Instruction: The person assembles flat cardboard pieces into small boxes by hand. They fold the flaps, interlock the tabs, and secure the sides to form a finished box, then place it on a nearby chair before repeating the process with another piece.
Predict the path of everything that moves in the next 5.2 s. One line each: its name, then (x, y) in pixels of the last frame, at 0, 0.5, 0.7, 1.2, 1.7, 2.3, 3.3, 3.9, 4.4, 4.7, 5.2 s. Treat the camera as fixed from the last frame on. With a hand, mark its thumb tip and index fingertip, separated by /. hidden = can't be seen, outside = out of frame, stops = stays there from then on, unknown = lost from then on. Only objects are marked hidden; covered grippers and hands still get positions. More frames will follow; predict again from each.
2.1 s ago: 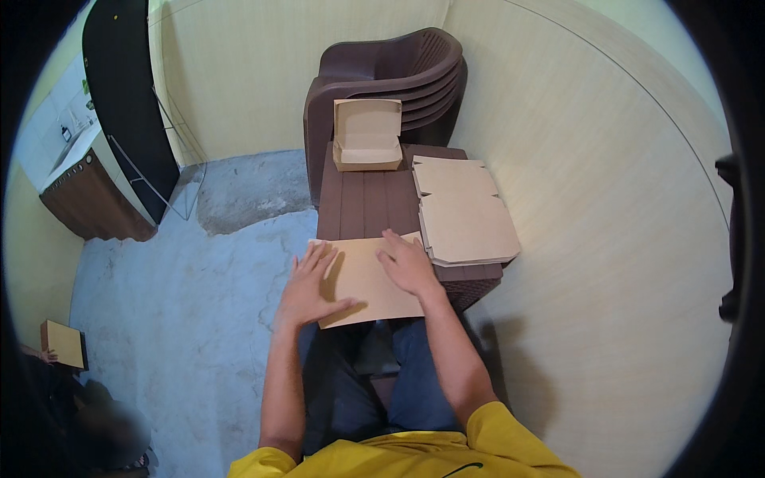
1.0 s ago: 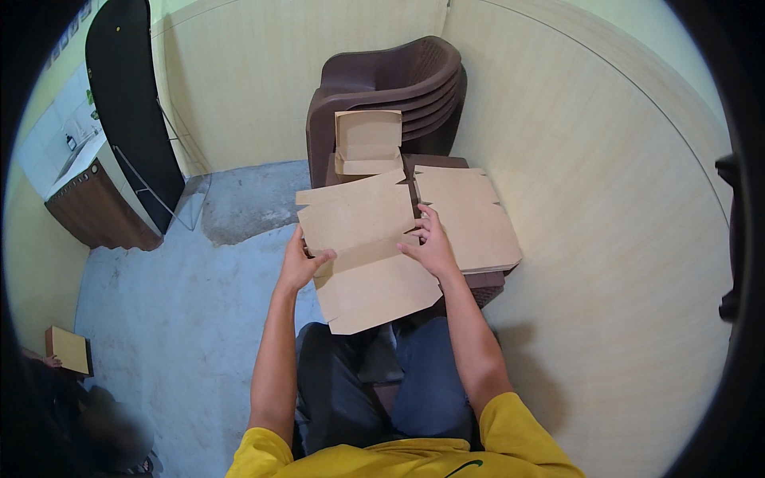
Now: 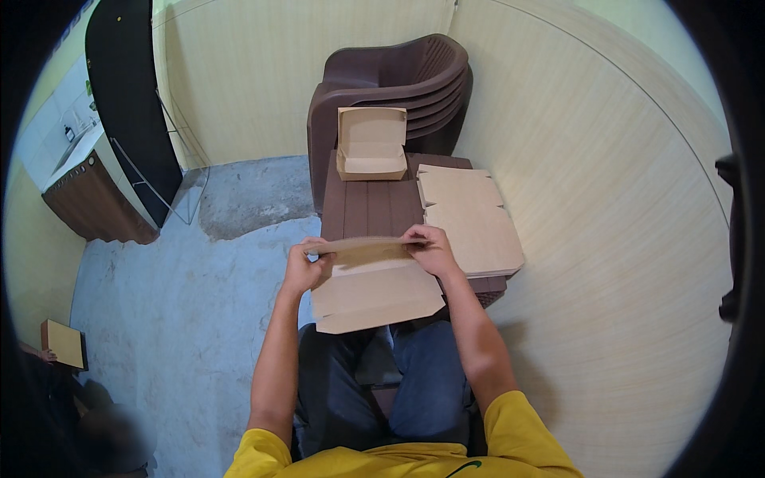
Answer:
brown cardboard box blank: (375, 272) (368, 275) (370, 276) (370, 284) (363, 288) (368, 288) (368, 288) (363, 287) (378, 288) (374, 300) (378, 257)
left hand: (329, 256)/(331, 250) (315, 268)/(333, 252) (315, 267)/(334, 254) (330, 276)/(337, 254) (302, 282)/(336, 260) (364, 274)/(356, 249) (352, 269)/(336, 251) (342, 268)/(331, 249) (370, 305)/(341, 251) (349, 280)/(346, 256) (326, 272)/(317, 259)
right hand: (405, 249)/(403, 238) (435, 229)/(428, 204) (430, 201)/(419, 190) (418, 224)/(402, 255) (373, 274)/(381, 256) (367, 281)/(372, 247) (364, 273)/(393, 246) (359, 273)/(374, 245) (414, 261)/(407, 249) (442, 263)/(422, 244) (471, 191)/(448, 190)

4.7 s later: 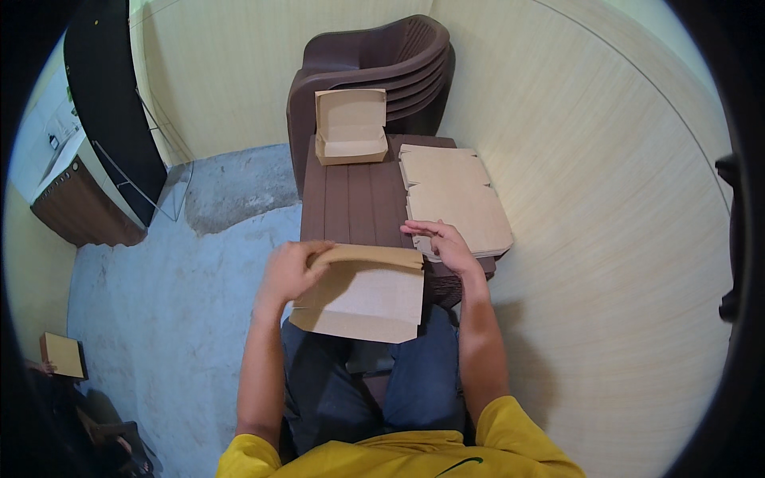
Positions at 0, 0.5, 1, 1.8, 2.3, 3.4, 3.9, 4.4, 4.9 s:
brown cardboard box blank: (359, 287) (361, 242) (381, 240) (378, 250) stops
left hand: (331, 267)/(328, 243) (309, 260)/(299, 247) (338, 262)/(321, 211) (356, 236)/(362, 207) (357, 232)/(367, 216) (372, 288)/(379, 279) (381, 285)/(381, 279) (386, 283)/(378, 275) (315, 225)/(293, 198)
right hand: (428, 245)/(406, 227) (455, 170)/(431, 171) (362, 224)/(352, 190) (383, 225)/(368, 207) (387, 238)/(378, 218) (389, 243)/(378, 217) (380, 245)/(374, 218) (378, 243)/(374, 219) (368, 231)/(369, 205)

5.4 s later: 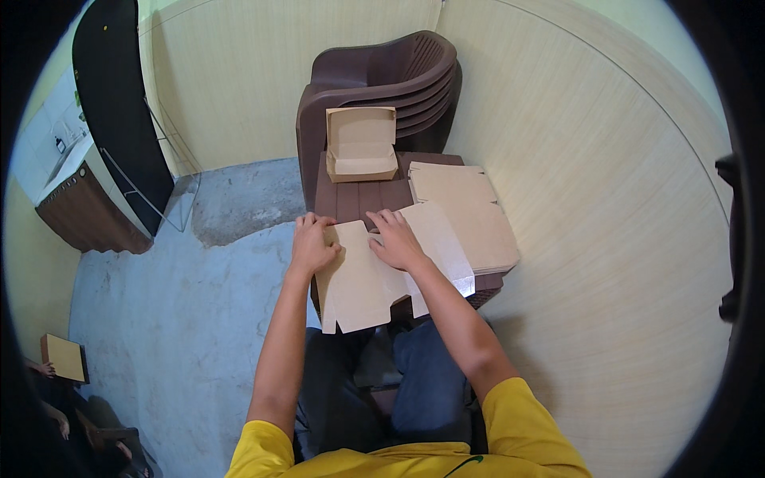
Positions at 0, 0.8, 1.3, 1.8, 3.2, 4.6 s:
left hand: (333, 243)/(332, 224) (360, 264)/(346, 243) (370, 259)/(350, 230) (369, 260)/(348, 229) (370, 263)/(339, 234) (368, 299)/(356, 295)
right hand: (371, 240)/(368, 215) (372, 248)/(364, 235) (373, 250)/(366, 234) (377, 244)/(371, 233) (376, 252)/(364, 238) (380, 287)/(369, 270)

